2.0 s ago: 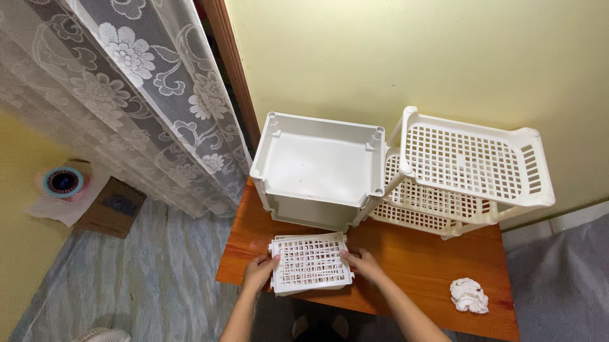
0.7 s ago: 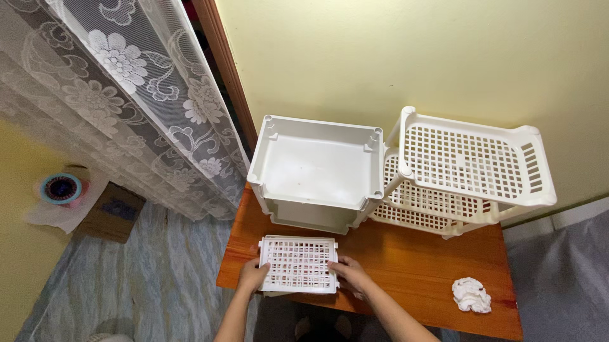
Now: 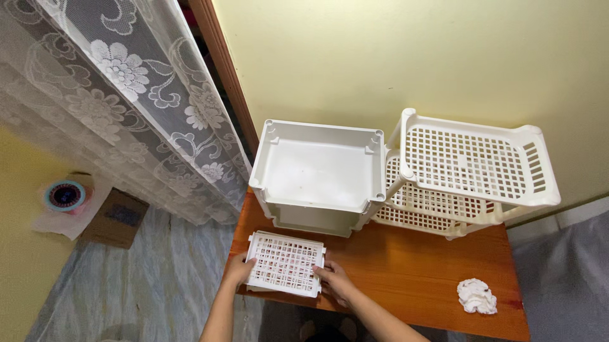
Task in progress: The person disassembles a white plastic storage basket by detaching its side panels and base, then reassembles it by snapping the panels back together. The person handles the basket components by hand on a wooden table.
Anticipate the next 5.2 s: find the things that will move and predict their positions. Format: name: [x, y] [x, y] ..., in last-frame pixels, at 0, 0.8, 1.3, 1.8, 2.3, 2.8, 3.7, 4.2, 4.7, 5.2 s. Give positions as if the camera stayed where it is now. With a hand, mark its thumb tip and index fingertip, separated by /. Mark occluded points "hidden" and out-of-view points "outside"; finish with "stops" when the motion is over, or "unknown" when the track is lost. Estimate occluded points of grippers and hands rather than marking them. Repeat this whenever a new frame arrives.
small white lattice tray stack: [285, 264] [287, 269] [291, 276] stops
white three-tier lattice basket rack: [459, 178] [459, 178] [459, 178] [459, 178] [459, 178] [459, 177] [493, 205] [458, 267] [436, 283] [430, 282]
left hand: [259, 255]/[258, 250] [256, 246]/[234, 238] [317, 266]/[306, 247] [381, 244]/[379, 225] [396, 163]/[380, 150] [401, 144]/[400, 144] [422, 174]/[426, 166] [377, 243]/[379, 228] [353, 262]/[359, 246] [349, 261]/[353, 245]
right hand: [314, 265]/[315, 262] [336, 271]/[335, 267] [406, 300]/[395, 295] [485, 283]/[474, 271] [553, 224]/[542, 214] [558, 176]/[519, 171] [593, 222]/[562, 210] [565, 288]/[534, 269] [535, 302]/[507, 280] [531, 304]/[503, 281]

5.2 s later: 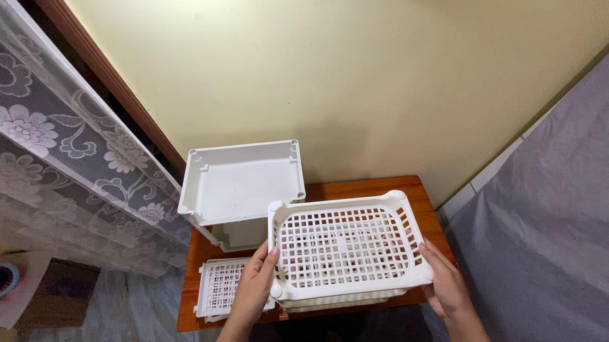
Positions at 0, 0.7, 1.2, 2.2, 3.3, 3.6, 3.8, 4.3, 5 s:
white three-tier lattice basket rack: [344, 250] [346, 252] [346, 250] [348, 251] [382, 257] [384, 260] [369, 263] [309, 266] [265, 269]
left hand: [275, 251]/[281, 238] [263, 241]/[263, 229] [276, 233]/[275, 219] [267, 292]/[282, 271] [322, 310]/[323, 300] [339, 324]/[335, 303] [331, 336]/[323, 310] [329, 336]/[297, 323] [309, 318]/[280, 312]
right hand: [424, 246]/[406, 235] [428, 236]/[427, 223] [326, 315]/[323, 270] [342, 293]/[331, 275] [397, 302]/[381, 284] [417, 307]/[401, 288] [421, 304]/[415, 287] [391, 306]/[397, 284] [362, 299]/[347, 263]

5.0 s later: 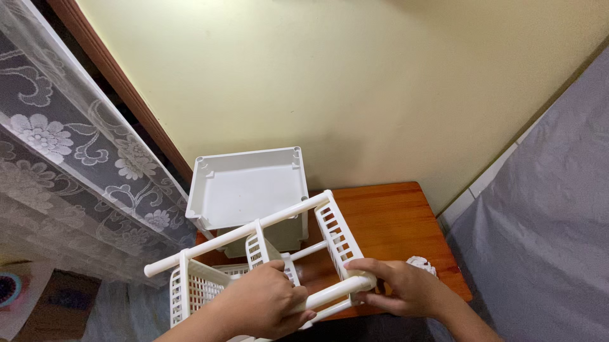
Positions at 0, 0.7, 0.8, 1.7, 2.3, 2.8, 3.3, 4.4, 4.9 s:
left hand: [312, 317]/[284, 312] [307, 320]/[279, 316] [308, 320]/[281, 315] [297, 330]/[282, 323] [308, 326]/[307, 310] [311, 327]/[296, 314] [312, 313]/[298, 305] [326, 315]/[349, 261] [313, 314]/[299, 300]
right hand: [363, 300]/[348, 264] [367, 293]/[355, 273] [365, 294]/[354, 274] [377, 309]/[372, 295] [377, 306]/[368, 293] [373, 302]/[374, 287] [375, 284]/[373, 274] [379, 283]/[375, 268] [366, 287]/[366, 272]

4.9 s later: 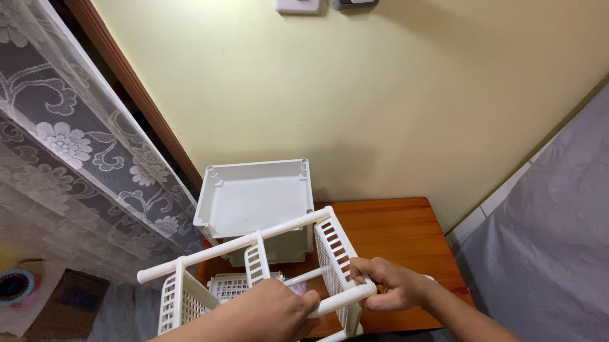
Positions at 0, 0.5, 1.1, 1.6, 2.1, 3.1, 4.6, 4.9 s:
white three-tier lattice basket rack: [262, 283] [254, 282] [252, 277] [262, 283] [278, 286] [281, 291] [275, 296] [274, 298]
left hand: [311, 326]/[298, 311] [293, 320]/[287, 312] [286, 324]/[281, 316] [295, 328]/[294, 321] [286, 230]/[284, 237] [301, 250]/[289, 263] [312, 304]/[288, 306] [312, 307]/[289, 307]
right hand: [367, 302]/[367, 286] [362, 307]/[360, 292] [375, 301]/[375, 283] [374, 310]/[373, 292] [391, 317]/[379, 297] outside/[362, 278] [365, 293]/[348, 281] [369, 298]/[351, 284]

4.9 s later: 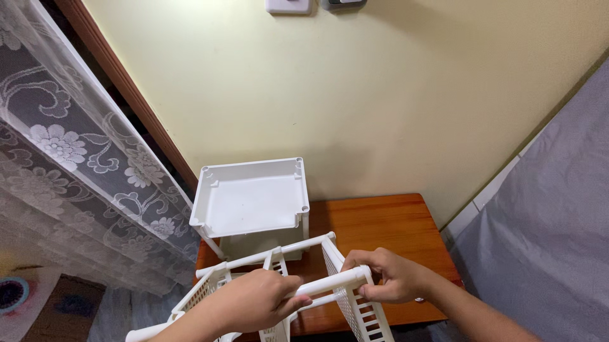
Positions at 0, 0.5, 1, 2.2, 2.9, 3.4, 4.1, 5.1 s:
white three-tier lattice basket rack: [271, 294] [272, 298] [273, 298] [275, 296] [278, 289] [284, 294] [312, 288] [303, 277]
left hand: [309, 302]/[286, 303] [310, 306]/[286, 311] [310, 310]/[285, 312] [307, 310]/[282, 312] [289, 296]/[269, 300] [299, 299]/[279, 303] [348, 328]/[321, 318] outside
right hand: [364, 292]/[346, 279] [364, 298]/[350, 285] [369, 303]/[352, 288] [377, 302]/[358, 288] [400, 272]/[383, 257] [395, 281]/[378, 267] [390, 239]/[384, 239] [373, 245]/[363, 230]

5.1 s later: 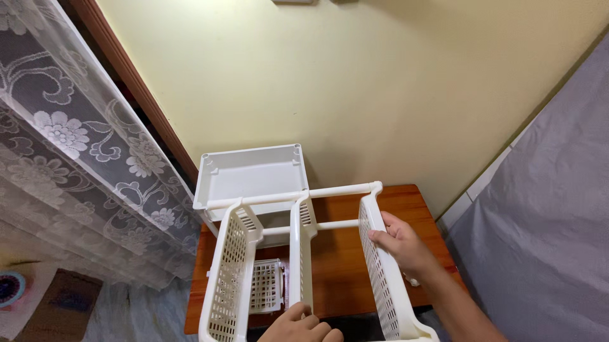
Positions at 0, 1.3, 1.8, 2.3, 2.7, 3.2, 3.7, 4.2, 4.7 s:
white three-tier lattice basket rack: [303, 266] [280, 277] [267, 282] [258, 280] stops
left hand: [333, 341]/[324, 341] [295, 259]/[292, 251] [292, 303]/[273, 300] [294, 319]/[279, 308] [297, 314]/[287, 301] [294, 311]/[289, 302] [303, 317]/[291, 305] [303, 322]/[286, 312] [293, 316]/[290, 309]
right hand: [370, 233]/[361, 220] [359, 292]/[352, 266] [368, 291]/[344, 275] [344, 254]/[345, 283] [354, 241]/[348, 279] [342, 248]/[345, 286] [337, 264]/[343, 282] [338, 273]/[335, 235] [352, 323]/[334, 258]

